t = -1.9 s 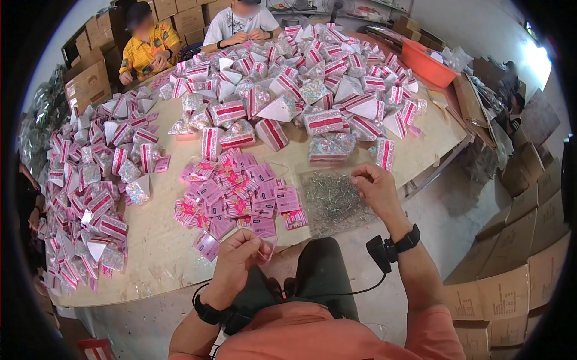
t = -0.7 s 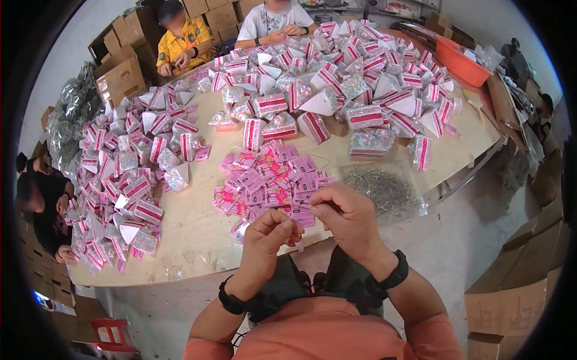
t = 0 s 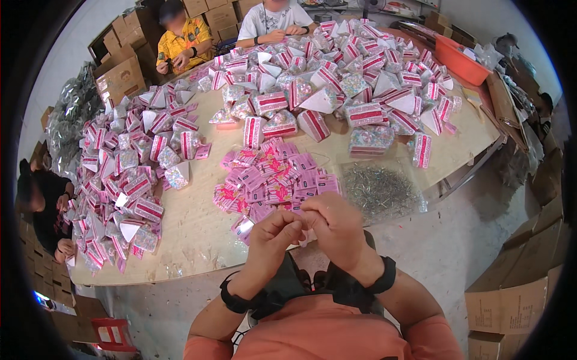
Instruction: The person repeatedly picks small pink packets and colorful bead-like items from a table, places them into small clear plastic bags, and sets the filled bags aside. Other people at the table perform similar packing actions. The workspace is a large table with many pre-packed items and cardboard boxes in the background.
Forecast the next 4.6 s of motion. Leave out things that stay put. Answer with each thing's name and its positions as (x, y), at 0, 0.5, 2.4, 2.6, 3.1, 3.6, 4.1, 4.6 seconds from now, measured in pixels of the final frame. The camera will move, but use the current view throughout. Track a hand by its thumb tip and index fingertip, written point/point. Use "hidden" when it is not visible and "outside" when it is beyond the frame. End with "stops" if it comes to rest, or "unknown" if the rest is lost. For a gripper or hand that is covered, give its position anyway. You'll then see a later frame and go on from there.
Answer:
pink paper tag: (304, 240) (304, 235) (326, 275) (329, 277) hidden hidden hidden (356, 265)
wrapped cake-slice toy with sprinkles: hidden hidden hidden hidden hidden hidden (347, 102) (275, 186)
small metal tag fastener: (298, 212) (301, 205) (291, 228) (290, 226) (316, 218) hidden hidden hidden
left hand: (298, 224)/(303, 223) (298, 235)/(295, 223) (285, 229)/(279, 231) (285, 221)/(283, 232) (309, 178)/(305, 181) (360, 127)/(361, 95) (341, 100)/(333, 87) (242, 177)/(283, 168)
right hand: (307, 215)/(306, 207) (309, 207)/(307, 202) (290, 231)/(288, 226) (295, 230)/(296, 222) (321, 223)/(318, 216) (338, 241)/(333, 236) (342, 240)/(336, 236) (325, 247)/(317, 242)

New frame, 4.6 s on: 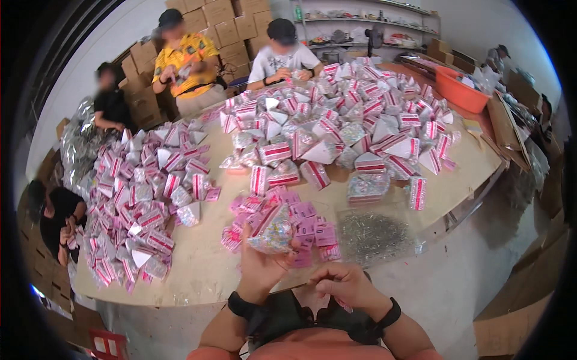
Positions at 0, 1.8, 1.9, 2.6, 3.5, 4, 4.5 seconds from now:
wrapped cake-slice toy with sprinkles: (273, 232) (235, 251) (235, 251) (237, 253) (239, 250) (238, 244) (239, 244)
left hand: (244, 223)/(281, 217) (259, 273)/(233, 237) (259, 273)/(233, 237) (264, 273)/(231, 238) (257, 267)/(231, 233) (253, 264)/(231, 232) (253, 263)/(232, 231)
right hand: (315, 287)/(309, 283) (269, 267)/(266, 262) (269, 267)/(267, 262) (269, 267)/(272, 265) (265, 263)/(269, 262) (261, 259)/(265, 257) (260, 253)/(265, 253)

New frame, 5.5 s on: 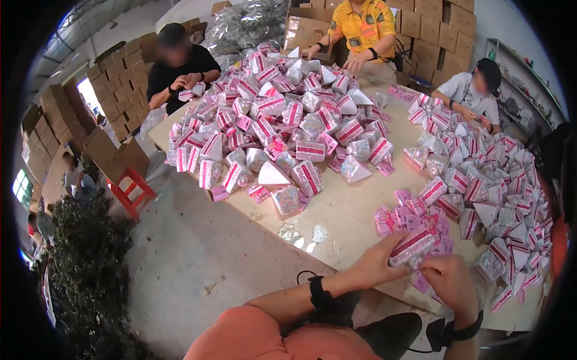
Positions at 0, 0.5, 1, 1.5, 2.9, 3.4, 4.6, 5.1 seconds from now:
wrapped cake-slice toy with sprinkles: (413, 247) (397, 243) (401, 245) (399, 245) (402, 239) (398, 230) (370, 214) (372, 215)
left hand: (405, 270)/(403, 229) (388, 264)/(391, 226) (393, 266)/(394, 227) (393, 265)/(393, 227) (390, 258)/(389, 226) (392, 250)/(391, 220) (368, 240)/(362, 198) (372, 240)/(363, 201)
right hand: (426, 270)/(424, 268) (416, 268)/(415, 264) (417, 271)/(417, 269) (415, 271)/(415, 268) (417, 265)/(418, 266) (411, 255)/(414, 255) (384, 240)/(388, 239) (386, 240)/(392, 239)

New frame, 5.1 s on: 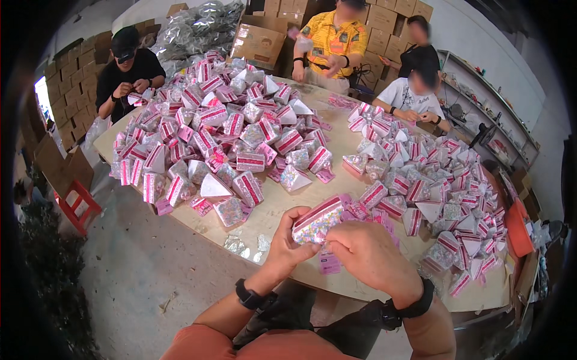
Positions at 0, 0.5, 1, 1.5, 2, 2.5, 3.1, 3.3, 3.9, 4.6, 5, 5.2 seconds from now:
wrapped cake-slice toy with sprinkles: (318, 222) (318, 224) (319, 226) (318, 233) (320, 233) (320, 236) (319, 237) (320, 235) (320, 237) (321, 243) stops
left hand: (320, 246)/(309, 210) (321, 247)/(308, 211) (319, 247)/(305, 213) (316, 245)/(308, 219) (318, 244)/(311, 220) (322, 249)/(313, 221) (324, 251)/(308, 220) (324, 251)/(307, 220) (332, 261)/(313, 216) (328, 271)/(319, 221) (330, 268)/(322, 222) (332, 267)/(324, 221)
right hand: (335, 245)/(340, 244) (334, 247)/(342, 246) (335, 245)/(342, 245) (340, 243)/(345, 247) (342, 243)/(347, 244) (341, 242)/(347, 244) (340, 241)/(341, 241) (341, 241)/(341, 241) (345, 238)/(347, 241) (348, 237)/(350, 243) stops

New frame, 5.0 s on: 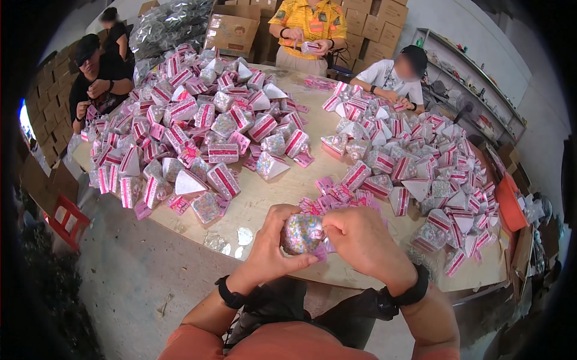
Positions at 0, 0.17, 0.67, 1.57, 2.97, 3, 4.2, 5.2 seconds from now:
pink paper tag: hidden hidden hidden (379, 275) (356, 274) (356, 274) hidden hidden
wrapped cake-slice toy with sprinkles: (303, 233) (305, 233) (313, 233) (318, 245) (320, 249) (319, 250) hidden hidden
left hand: (315, 259)/(300, 210) (316, 258)/(302, 210) (319, 255)/(309, 212) (320, 261)/(321, 224) (324, 271)/(322, 227) (323, 270)/(321, 227) (265, 219)/(264, 207) (284, 247)/(287, 240)
right hand: (329, 227)/(332, 231) (333, 226)/(333, 229) (336, 228)/(335, 230) (339, 241)/(340, 247) (336, 250)/(325, 230) (335, 250)/(324, 231) (359, 295)/(351, 290) (374, 298)/(367, 293)

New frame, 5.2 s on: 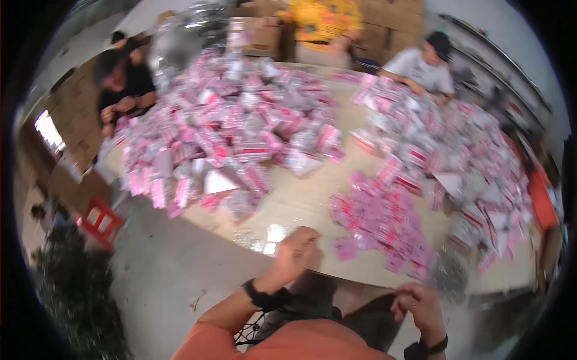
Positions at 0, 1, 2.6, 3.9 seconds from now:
pink paper tag: (346, 248) (346, 250) (361, 230) (380, 259)
small metal tag fastener: hidden hidden (425, 262) (408, 247)
left hand: (313, 244)/(317, 237) (342, 264)/(341, 239) (349, 219)/(357, 225) (372, 248)/(376, 253)
right hand: (402, 298)/(396, 293) (444, 274)/(445, 265) (435, 267)/(434, 262) (415, 252)/(413, 247)

